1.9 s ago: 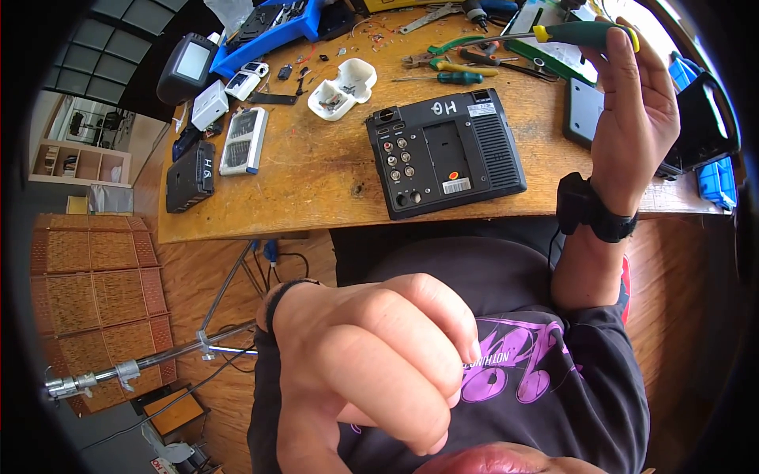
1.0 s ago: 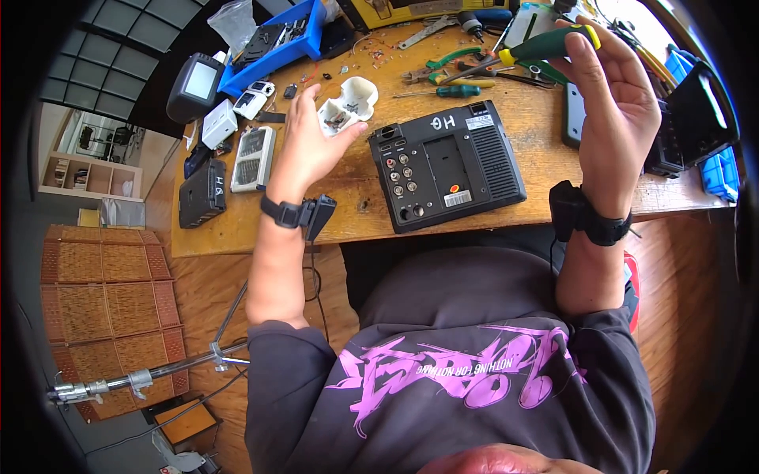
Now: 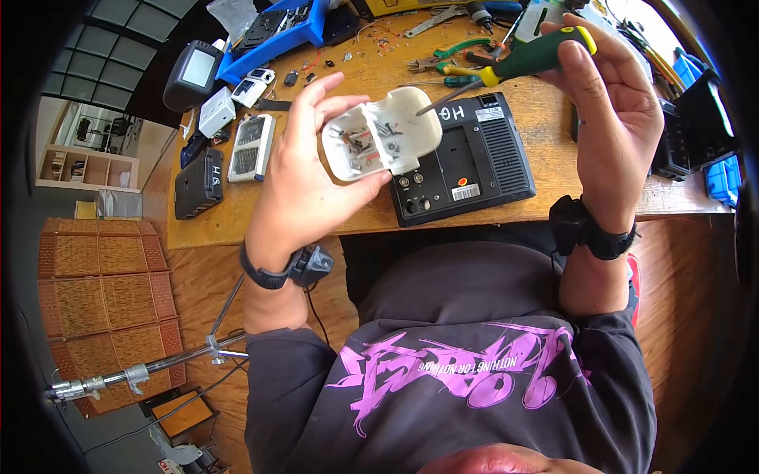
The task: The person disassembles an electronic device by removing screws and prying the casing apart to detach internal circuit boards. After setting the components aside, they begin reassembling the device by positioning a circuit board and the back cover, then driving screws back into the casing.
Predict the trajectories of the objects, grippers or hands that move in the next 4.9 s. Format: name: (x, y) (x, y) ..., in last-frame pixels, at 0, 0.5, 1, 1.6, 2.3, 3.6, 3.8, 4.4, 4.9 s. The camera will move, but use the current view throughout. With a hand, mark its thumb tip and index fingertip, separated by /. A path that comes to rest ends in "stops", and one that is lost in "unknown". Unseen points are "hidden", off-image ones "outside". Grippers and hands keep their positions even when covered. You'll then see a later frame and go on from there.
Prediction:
green and yellow screwdriver: (517, 64) (485, 98) (478, 102) (615, 111) (478, 190) (525, 127) (525, 145) (521, 153) (539, 174)
white hinged screw container: (381, 135) (405, 170) (407, 173) (415, 178) (424, 189) (421, 156) (367, 129) (342, 133) (340, 135)
left hand: (381, 175)/(342, 75) (396, 207)/(369, 92) (397, 213)/(372, 94) (404, 219)/(386, 100) (426, 226)/(410, 104) (419, 197)/(383, 97) (378, 159)/(321, 92) (355, 149)/(319, 111) (444, 176)/(439, 139)
right hand: (574, 53)/(567, 20) (531, 78)/(528, 37) (517, 83)/(515, 42) (635, 100)/(624, 55) (463, 189)/(465, 186) (492, 132)/(492, 115) (500, 154)/(499, 139) (506, 163)/(505, 151) (510, 175)/(500, 165)

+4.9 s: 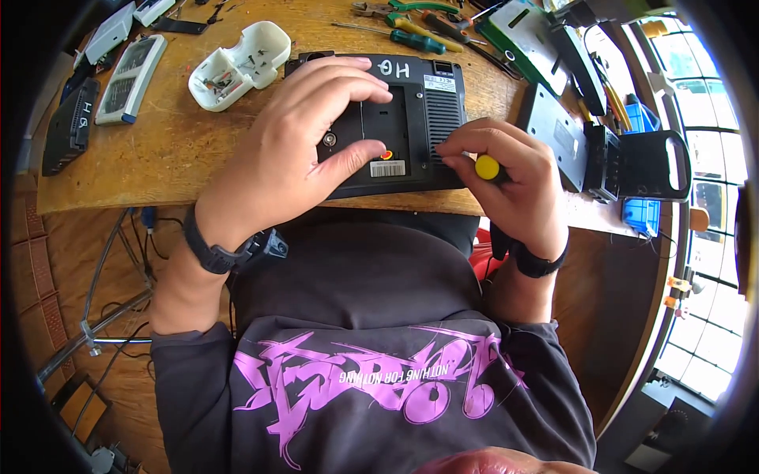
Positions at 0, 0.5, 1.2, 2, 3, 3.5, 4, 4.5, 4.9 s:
green and yellow screwdriver: (493, 169) (471, 173) (555, 157) (518, 148) (524, 146) (513, 138) (475, 149) (498, 140) (489, 142)
left hand: (370, 144)/(381, 95) (367, 164)/(384, 117) (369, 163)/(379, 119) (401, 174)/(432, 135) (402, 175)/(425, 136) (401, 175)/(426, 135) (400, 175)/(423, 136) (447, 177)/(430, 157) (445, 175)/(446, 155)
right hand: (454, 161)/(449, 147) (438, 171)/(430, 158) (598, 147)/(561, 123) (596, 136)/(551, 102) (625, 144)/(542, 105) (617, 114)/(532, 76) (577, 150)/(490, 77) (622, 124)/(497, 78) (584, 152)/(522, 56)

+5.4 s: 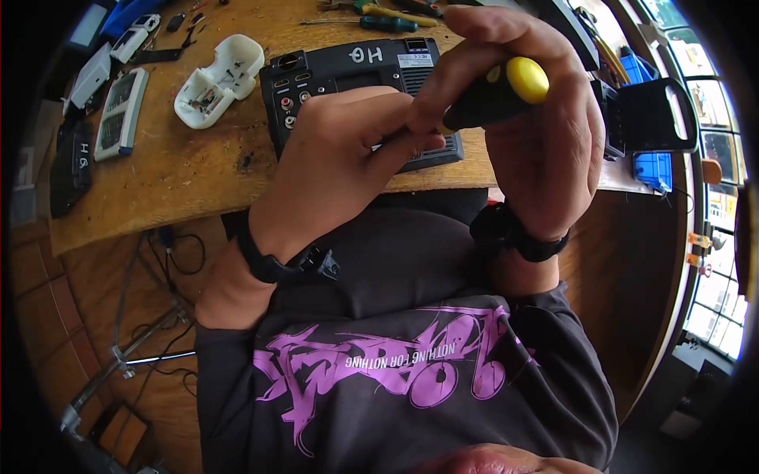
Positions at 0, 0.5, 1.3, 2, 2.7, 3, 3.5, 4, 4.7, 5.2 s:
green and yellow screwdriver: (480, 104) (536, 83) (519, 122) (553, 91) (557, 94) (551, 131) (580, 89) (587, 91) (604, 99) (608, 101)
black monitor back cover with circuit board: (361, 104) (361, 104) (361, 104) (361, 104) (361, 104) (361, 104) (361, 104) (381, 103) (385, 79) (292, 9)
left hand: (430, 143)/(422, 125) (432, 134)/(437, 94) (418, 131)/(415, 112) (427, 133)/(422, 77) (411, 131)/(401, 63) (433, 128)/(426, 49) (379, 170)/(389, 23) (374, 177)/(405, 30) (383, 158)/outside (130, 1)/outside
right hand: (594, 82)/(464, 14) (519, 90)/(501, 58) (569, 83)/(474, 55) (573, 101)/(482, 58) (596, 109)/(467, 83) (605, 86)/(481, 91) (635, 71)/(574, 38) (637, 77)/(599, 49) (651, 91)/(615, 64) (657, 101)/(622, 65)

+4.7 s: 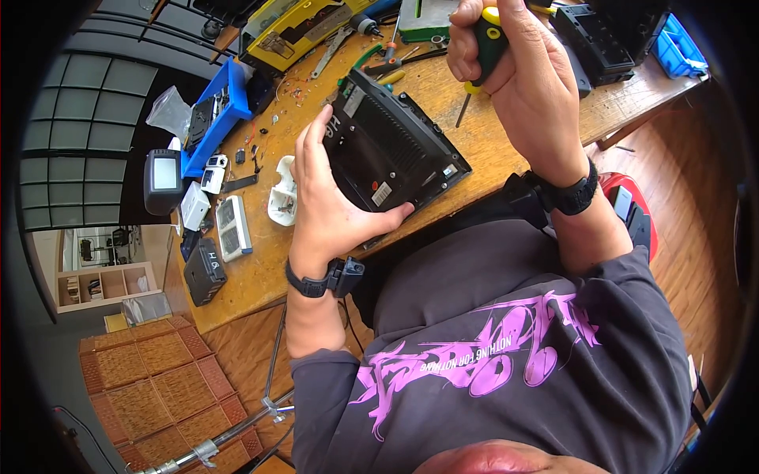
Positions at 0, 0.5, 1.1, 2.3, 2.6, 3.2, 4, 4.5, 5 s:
green and yellow screwdriver: (484, 59) (483, 60) (492, 58) (489, 72) (488, 75) (484, 79) (480, 80) (487, 75) (469, 77)
black monitor back cover with circuit board: (379, 148) (267, 164) (371, 158) (407, 160) (408, 160) (413, 155) (408, 157) (407, 157) (299, 159)
black monitor front panel with screen: (436, 172) (436, 172) (436, 172) (436, 172) (436, 172) hidden hidden hidden (305, 158)
left hand: (401, 204)/(328, 109) (210, 221)/(315, 94) (403, 235)/(320, 103) (408, 218)/(371, 119) (411, 214)/(367, 118) (415, 208)/(372, 112) (430, 205)/(372, 108) (430, 198)/(369, 107) (233, 166)/(299, 105)
right hand: (516, 0)/(461, 23) (524, 4)/(462, 19) outside/(473, 17) (492, 5)/(455, 34) (484, 11)/(466, 44) (479, 15)/(462, 48) (473, 15)/(454, 47) (480, 8)/(459, 41) (416, 86)/(416, 57)

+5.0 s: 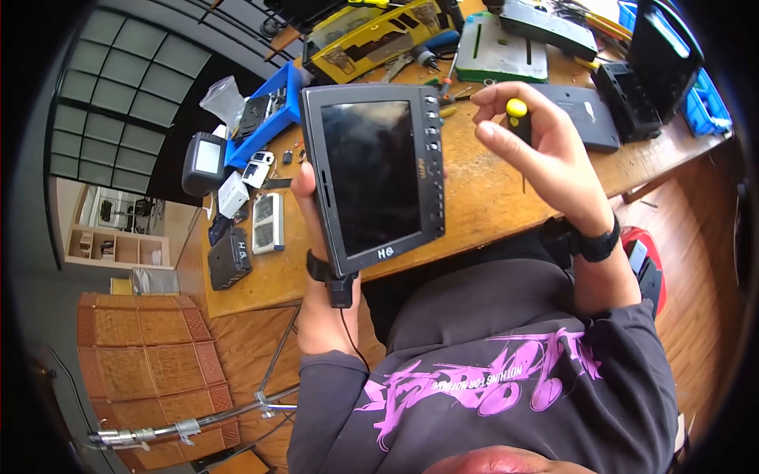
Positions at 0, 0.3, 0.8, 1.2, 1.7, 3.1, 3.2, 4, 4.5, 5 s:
green and yellow screwdriver: (519, 130) (508, 140) (525, 161) (529, 175) (499, 156) (512, 193) (510, 188) (506, 171) (508, 160) (501, 153)
black monitor back cover with circuit board: (370, 175) (397, 203) (414, 190) (407, 189) (390, 149) (424, 222) (418, 219) (399, 194) (406, 192) (412, 194)
black monitor front panel with screen: (375, 175) (398, 210) (419, 231) (419, 208) (404, 193) (420, 200) (416, 198) (392, 157) (392, 149) (395, 131)
left hand: (302, 167)/(366, 125) (277, 221)/(413, 131) (339, 283)/(380, 193) (340, 257)/(346, 195) (329, 204)/(351, 183) (362, 193)/(382, 202) (355, 190)/(398, 198) (343, 182)/(346, 162) (341, 188)/(344, 159) (349, 179)/(363, 156)
right hand: (476, 131)/(477, 104) (470, 145)/(460, 122) (471, 199)/(467, 138) (459, 208)/(467, 136) (441, 178)/(453, 110) (463, 236)/(450, 167) (462, 233)/(453, 165) (458, 188)/(441, 132) (456, 175)/(444, 118) (448, 155)/(453, 138)

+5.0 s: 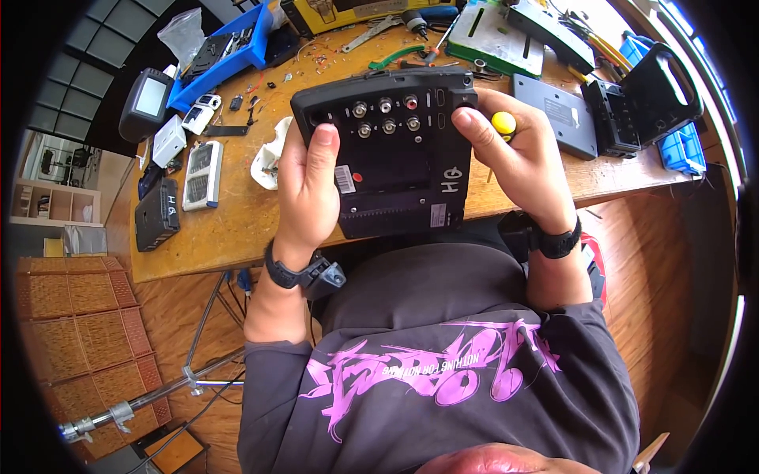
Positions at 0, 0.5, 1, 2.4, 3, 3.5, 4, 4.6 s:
green and yellow screwdriver: (502, 130) (468, 148) (472, 167) (516, 139) (513, 137) (513, 136) (504, 139) (507, 143)
black monitor back cover with circuit board: (391, 154) (384, 177) (386, 177) (311, 152) (294, 159) (295, 158) (364, 164) (394, 174)
black monitor front panel with screen: (385, 81) hidden hidden (391, 180) (391, 180) (391, 180) (391, 180) hidden
left hand: (320, 124)/(338, 103) (341, 118)/(363, 137) (409, 214)/(323, 150) (255, 177)/(297, 155) (217, 180)/(260, 141) (218, 182)/(263, 144) (379, 194)/(350, 138) (415, 218)/(384, 142)
right hand: (448, 118)/(448, 104) (437, 151)/(452, 146) (446, 175)/(450, 168) (487, 132)/(471, 112) (481, 132)/(464, 113) (481, 133)/(464, 113) (475, 133)/(461, 116) (484, 133)/(473, 116)

